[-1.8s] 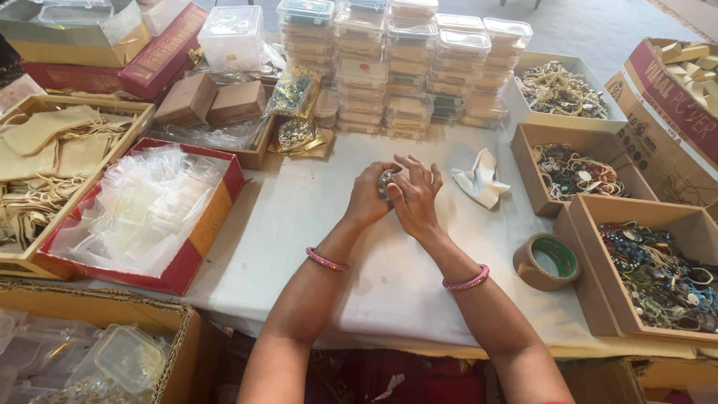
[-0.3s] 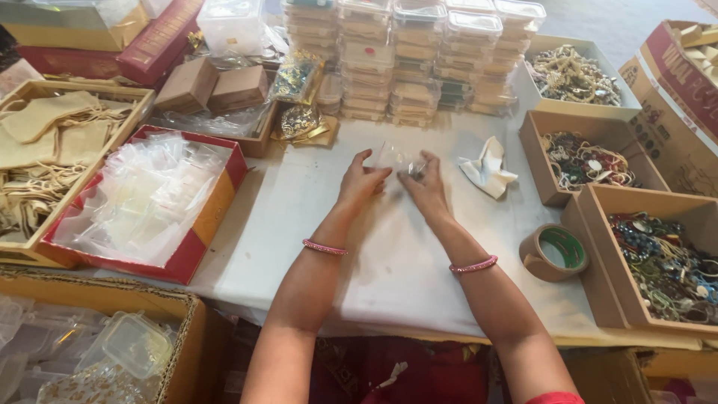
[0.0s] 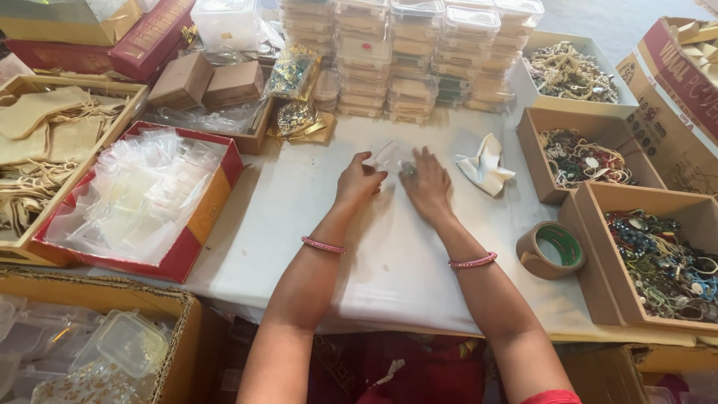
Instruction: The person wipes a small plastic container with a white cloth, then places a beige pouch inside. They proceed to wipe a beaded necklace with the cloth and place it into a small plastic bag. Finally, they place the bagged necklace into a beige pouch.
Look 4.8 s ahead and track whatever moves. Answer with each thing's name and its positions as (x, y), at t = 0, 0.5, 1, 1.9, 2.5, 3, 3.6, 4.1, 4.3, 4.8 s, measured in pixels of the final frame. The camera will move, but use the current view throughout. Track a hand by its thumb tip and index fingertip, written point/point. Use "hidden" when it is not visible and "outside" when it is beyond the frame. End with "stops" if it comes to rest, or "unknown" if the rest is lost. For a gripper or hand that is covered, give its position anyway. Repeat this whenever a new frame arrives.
small clear plastic bag with beaded necklace: (396, 164) (391, 171) (389, 173) (381, 177) (378, 178) (383, 177) (382, 176) (380, 182) stops
left hand: (385, 173)/(369, 154) (380, 168)/(367, 150) (379, 170)/(369, 153) (373, 176)/(368, 151) (370, 175)/(368, 153) (371, 173)/(369, 151) (372, 160)/(358, 136) (203, 111)/(185, 86) (103, 144)/(42, 124) (50, 183)/(28, 180)
right hand: (405, 173)/(419, 148) (398, 184)/(400, 163) (391, 192)/(398, 161) (376, 197)/(390, 156) (380, 196)/(385, 176) (384, 194)/(390, 182) (379, 193)/(385, 169) (384, 198)/(389, 173) stops

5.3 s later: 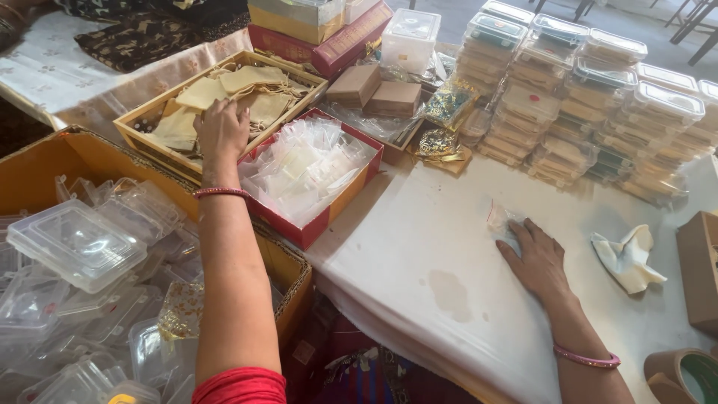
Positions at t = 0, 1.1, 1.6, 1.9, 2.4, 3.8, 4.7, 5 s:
small clear plastic bag with beaded necklace: (505, 222) (505, 222) (503, 229) (507, 227) (524, 223) (508, 214) (529, 227) (527, 231)
beige drawstring pouch: hidden (412, 175) (439, 185) (442, 188) (441, 189) (483, 196) (499, 199) (498, 197)
left hand: (249, 112)/(237, 104) (448, 189)/(440, 186) (479, 199)/(471, 197) (484, 206)/(477, 204) (484, 204)/(480, 206) (498, 224)/(509, 204) (499, 232)/(526, 217) (498, 231)/(528, 216)
right hand: (501, 245)/(514, 223) (492, 241)/(507, 218) (489, 243)/(496, 226) (486, 242)/(492, 238) (527, 232)/(527, 230) (510, 227)/(515, 219) (519, 223)/(532, 219) (509, 229)/(531, 214)

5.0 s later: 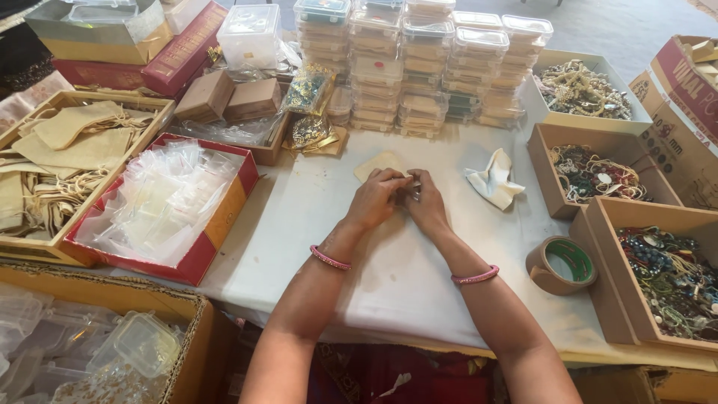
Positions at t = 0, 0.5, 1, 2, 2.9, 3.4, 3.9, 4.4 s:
beige drawstring pouch: (380, 168) (391, 175) (390, 178) (387, 170) (393, 172) (403, 171) (406, 193) (406, 177)
left hand: (390, 199)/(409, 177) (389, 193)/(399, 169) (380, 179)/(392, 161) (385, 192)/(392, 179) (394, 196)/(403, 180) (390, 166)/(380, 142) (381, 162)/(377, 144) (380, 162)/(374, 163)
right hand: (400, 193)/(413, 173) (399, 197)/(411, 167) (408, 195)/(396, 184) (393, 209)/(389, 186) (403, 195)/(404, 181) (411, 177)/(413, 167) (422, 168)/(426, 166) (432, 161)/(445, 144)

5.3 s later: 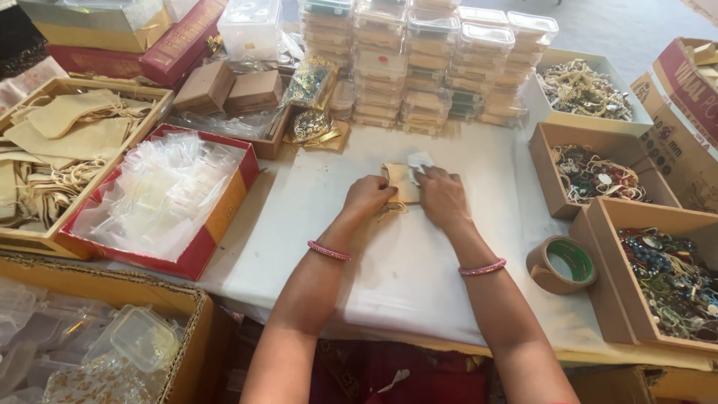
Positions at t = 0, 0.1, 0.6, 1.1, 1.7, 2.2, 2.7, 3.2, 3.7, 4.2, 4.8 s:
white cloth: (422, 164) (439, 166) (409, 162) (427, 158) (426, 184) (408, 161) (444, 173) (406, 170) (411, 163) (419, 161) (426, 180)
right hand: (422, 184)/(413, 172) (432, 184)/(427, 172) (416, 191)/(401, 174) (433, 185)/(425, 166) (431, 192)/(429, 194) (422, 194)/(400, 176) (441, 186)/(437, 184) (413, 194)/(409, 189) (416, 190)/(404, 177) (428, 184)/(415, 173) (430, 188)/(430, 189)

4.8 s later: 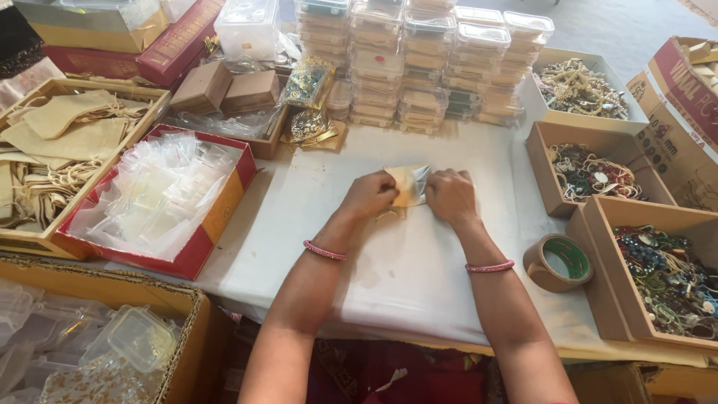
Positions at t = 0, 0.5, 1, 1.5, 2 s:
beige drawstring pouch: (405, 186) (425, 194) (417, 178) (404, 183) (398, 181)
white cloth: (422, 181) (457, 154) (466, 156) (375, 199) (422, 167)
left hand: (396, 187)/(390, 188) (416, 205)/(409, 198) (393, 161)/(401, 167) (374, 161)/(382, 175) (379, 162)/(382, 180)
right hand: (426, 189)/(426, 190) (468, 165)/(463, 157) (472, 164)/(467, 157) (383, 214)/(374, 207) (424, 186)/(416, 182)

